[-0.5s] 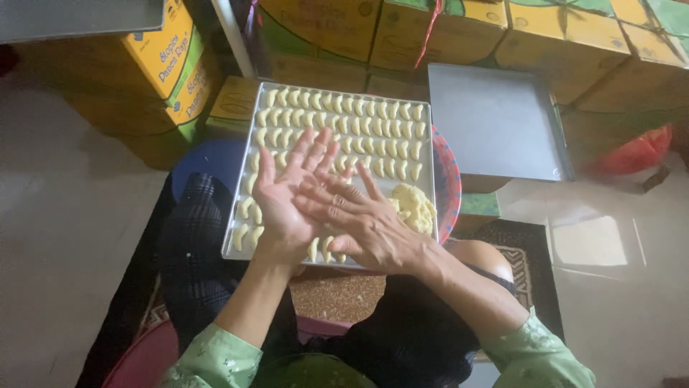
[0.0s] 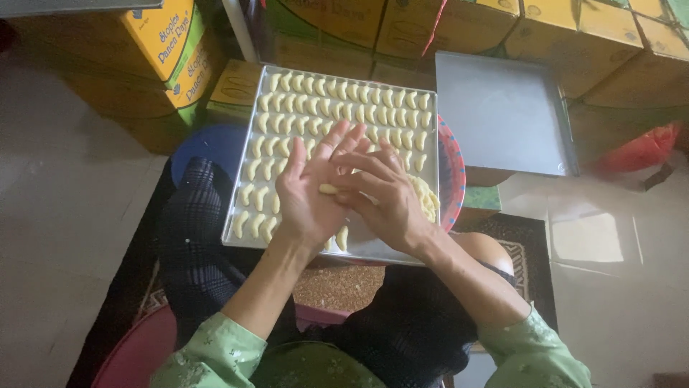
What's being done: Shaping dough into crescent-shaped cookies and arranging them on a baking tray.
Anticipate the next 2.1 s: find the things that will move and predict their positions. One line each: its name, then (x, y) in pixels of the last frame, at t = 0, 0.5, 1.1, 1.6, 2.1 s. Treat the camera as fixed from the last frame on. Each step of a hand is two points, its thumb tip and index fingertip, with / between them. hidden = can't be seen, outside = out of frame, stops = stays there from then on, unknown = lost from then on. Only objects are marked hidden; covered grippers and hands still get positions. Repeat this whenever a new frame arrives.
small crescent-shaped dough piece: (329, 189) (350, 177) (358, 174) (354, 211) hidden
left hand: (292, 135)/(344, 118) (343, 172)/(358, 182) (331, 170)/(340, 170) (276, 195)/(297, 187) (283, 205)/(303, 197)
right hand: (331, 195)/(327, 179) (353, 182)/(350, 165) (363, 175)/(362, 162) (349, 206)/(359, 208) (354, 208)/(359, 213)

